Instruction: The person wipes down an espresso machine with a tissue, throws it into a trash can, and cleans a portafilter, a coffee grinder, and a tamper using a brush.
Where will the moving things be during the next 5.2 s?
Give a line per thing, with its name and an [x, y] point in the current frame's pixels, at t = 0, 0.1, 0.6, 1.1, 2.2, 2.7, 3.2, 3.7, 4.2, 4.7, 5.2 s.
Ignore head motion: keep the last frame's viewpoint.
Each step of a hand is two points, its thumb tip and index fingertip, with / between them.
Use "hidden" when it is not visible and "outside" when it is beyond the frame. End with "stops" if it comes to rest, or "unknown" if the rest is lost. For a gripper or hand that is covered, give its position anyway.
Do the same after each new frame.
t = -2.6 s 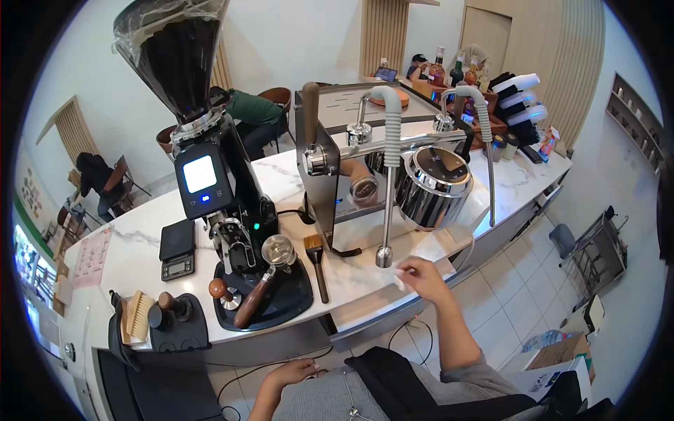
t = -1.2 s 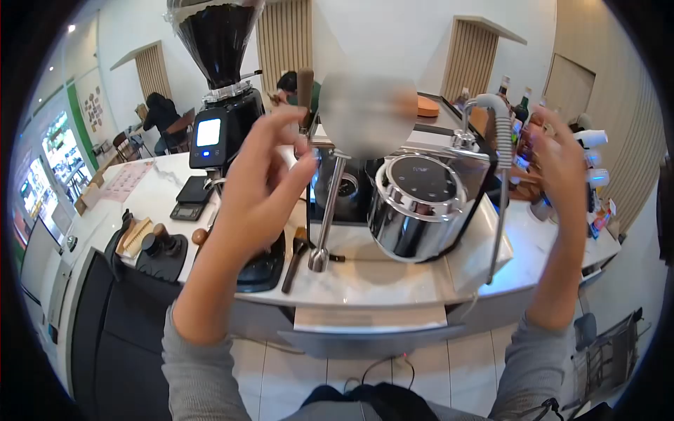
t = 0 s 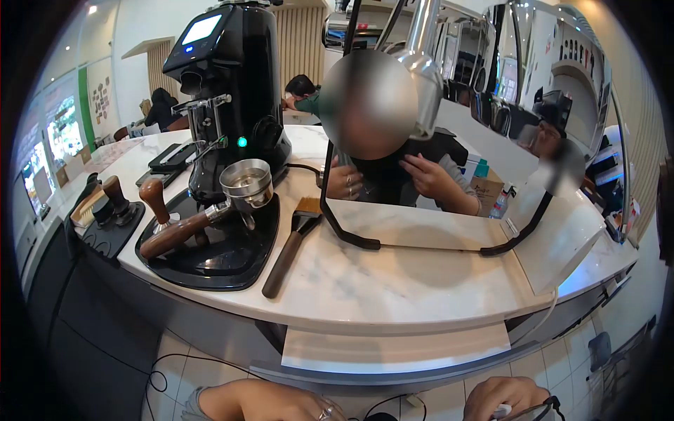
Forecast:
crumpled white tissue: [502, 410] [516, 409] hidden hidden [463, 263] [362, 262] [481, 244] [448, 302] outside [593, 392] hidden

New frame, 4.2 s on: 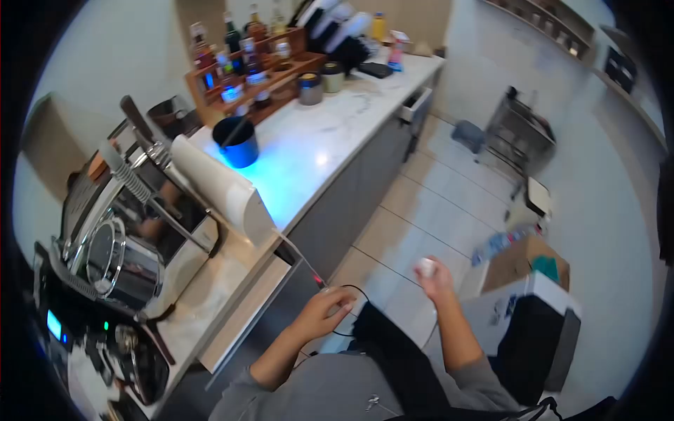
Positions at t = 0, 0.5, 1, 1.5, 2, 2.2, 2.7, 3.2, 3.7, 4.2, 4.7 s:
crumpled white tissue: [425, 267] [420, 235] [443, 263] [491, 215] [520, 181] [536, 176] [554, 184] [566, 156] [556, 165] hidden hidden
left hand: [347, 308]/[348, 301] [195, 318]/[186, 319] [187, 317]/[182, 319] [287, 235]/[280, 235] [515, 182]/[516, 178] [531, 175]/[532, 172] [527, 166]/[524, 166] [480, 144]/[478, 145] [515, 131]/[514, 132] [501, 126]/[499, 128] [513, 141]/[509, 140]
right hand: [432, 264]/[428, 259] [426, 224]/[418, 224] [451, 254]/[445, 252] [500, 205]/[496, 203] [522, 175]/[518, 176] [533, 173]/[531, 174] [557, 183]/[555, 182] [565, 156]/[568, 158] [557, 165]/[557, 167] [542, 185]/[541, 190] [530, 205]/[529, 210]

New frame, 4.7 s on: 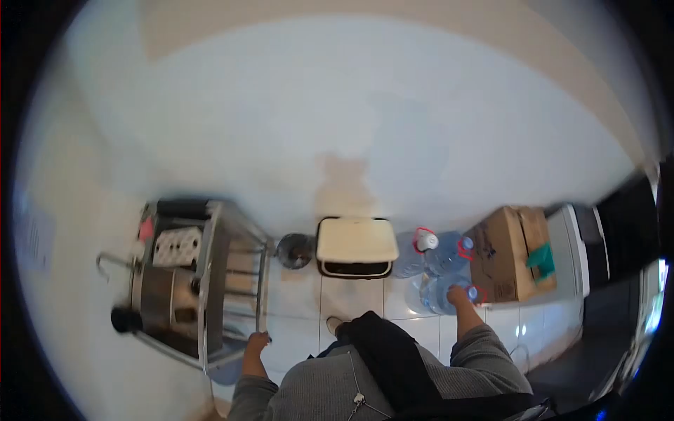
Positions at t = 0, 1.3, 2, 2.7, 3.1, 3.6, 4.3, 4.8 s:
flat dark-handled brush: hidden hidden hidden hidden hidden [619, 349] [633, 340] [629, 347]
left hand: [266, 330]/[268, 340] [519, 320]/[512, 320] [564, 307]/[562, 304] [606, 316]/[604, 313] [628, 350]/[629, 352] unknown
right hand: [447, 293]/[448, 291] [469, 415]/[466, 416] [567, 375]/[564, 379] unknown

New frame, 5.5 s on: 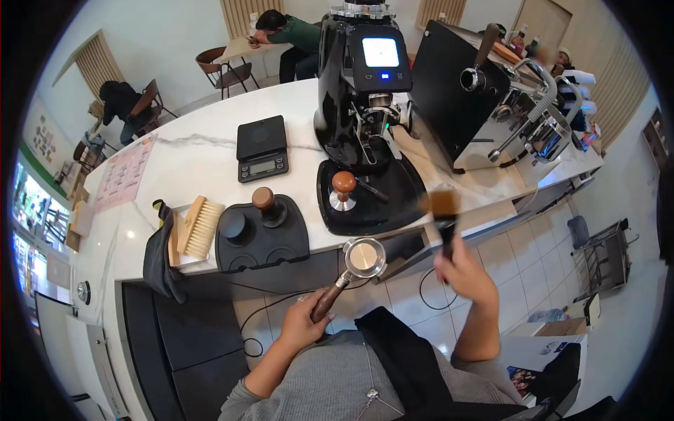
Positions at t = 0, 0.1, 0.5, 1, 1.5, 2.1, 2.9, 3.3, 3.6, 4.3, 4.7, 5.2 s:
flat dark-handled brush: [445, 226] [408, 268] [370, 292] [370, 329] [371, 335] [357, 329] [359, 313] [474, 338] [459, 294] [471, 239] [449, 213] [487, 252]
wood-handled portafilter: [343, 280] [342, 277] [335, 272] [320, 290] [314, 276] [329, 285] [332, 287] [351, 294] [375, 303] [397, 256] [394, 243] [403, 188]
silver dosing ring: [445, 202] [447, 197] [447, 197] [447, 197] [447, 197] [447, 197] [447, 197] [447, 197] [447, 197] [447, 197] [453, 199] [480, 228]
left hand: [333, 318]/[327, 292] [329, 312]/[323, 290] [307, 303]/[309, 282] [282, 301]/[286, 289] [280, 299]/[279, 283] [290, 305]/[294, 290] [300, 308]/[305, 289] [319, 325]/[327, 300] [341, 339]/[360, 323] [395, 303]/[395, 284] [394, 287]/[387, 268] [401, 228]/[389, 217]
right hand: [436, 262]/[438, 256] [432, 293]/[431, 283] [407, 324]/[400, 295] [395, 377]/[391, 346] [376, 385]/[389, 360] [372, 376]/[380, 350] [372, 349]/[382, 324] [440, 351]/[440, 347] [440, 322]/[424, 313] [464, 246]/[466, 240] [450, 221]/[455, 210] [477, 250]/[494, 234]

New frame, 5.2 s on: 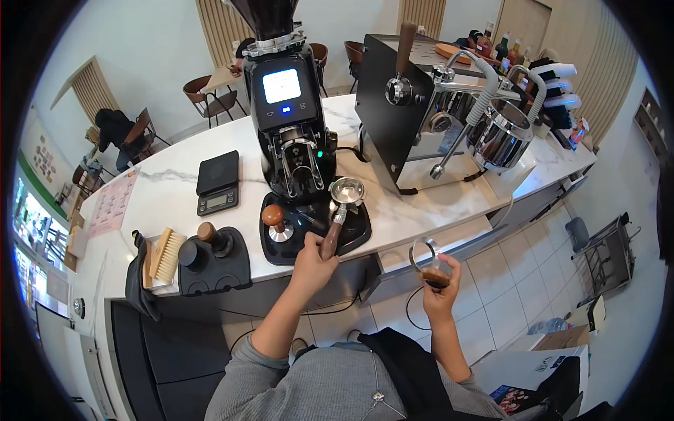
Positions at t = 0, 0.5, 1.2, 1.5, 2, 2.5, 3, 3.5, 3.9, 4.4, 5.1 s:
flat dark-handled brush: [436, 279] [423, 286] [413, 300] [332, 310] [259, 356] [274, 367] [337, 371] [438, 307] [366, 279] [258, 291] [362, 307]
silver dosing ring: [423, 254] [407, 257] [345, 281] [307, 295] [265, 338] [267, 353] [310, 330] [386, 267] [291, 302] [197, 317] [317, 319]
left hand: [336, 258]/[322, 246] [317, 243]/[309, 225] [331, 281]/[357, 254] [298, 299]/[325, 276] [254, 314]/[283, 323] [264, 328]/[287, 339] [315, 346]/[323, 318] [390, 256]/[401, 252] [290, 292]/[291, 295] [195, 314]/[197, 309] [314, 316]/[323, 310]
right hand: [424, 277]/[440, 259] [409, 282]/[413, 273] [378, 314]/[389, 290] [353, 340]/[352, 318] [270, 382]/[269, 364] [277, 397]/[279, 380] [340, 388]/[345, 373] [430, 329]/[432, 327] [356, 298]/[368, 297] [251, 309]/[256, 307] [329, 324]/[338, 319]

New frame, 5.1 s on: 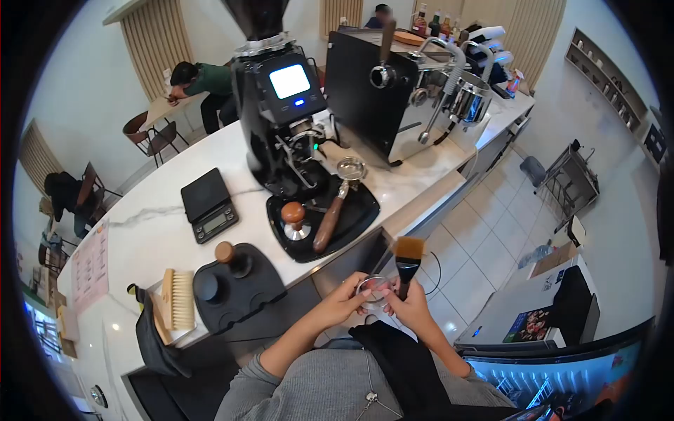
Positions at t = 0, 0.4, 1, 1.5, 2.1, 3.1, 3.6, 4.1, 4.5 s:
flat dark-handled brush: [406, 265] [466, 221] [445, 177] [455, 189] [515, 144] [499, 104] [506, 109] [495, 113] [503, 114]
wood-handled portafilter: [340, 197] [340, 197] [344, 193] [335, 198] [415, 226] [496, 132] [481, 116] [487, 110] [488, 115]
silver dosing ring: [374, 292] [441, 233] [423, 183] [433, 192] [501, 143] [468, 118] stops
left hand: [369, 291]/[372, 284] [406, 193]/[387, 172] [371, 214]/[364, 197] [343, 216]/[332, 207] [424, 246]/[417, 236] [504, 144]/[498, 141] [486, 126]/[482, 124] [488, 122]/[483, 114] [501, 182]/[499, 177]
right hand: [384, 293]/[390, 286] [450, 234]/[452, 236] [427, 186]/[435, 188] [441, 197]/[447, 198] [502, 148]/[505, 148] [499, 108]/[496, 110] [507, 114]/[505, 116] [500, 117]/[498, 114] [503, 116]/[501, 111]

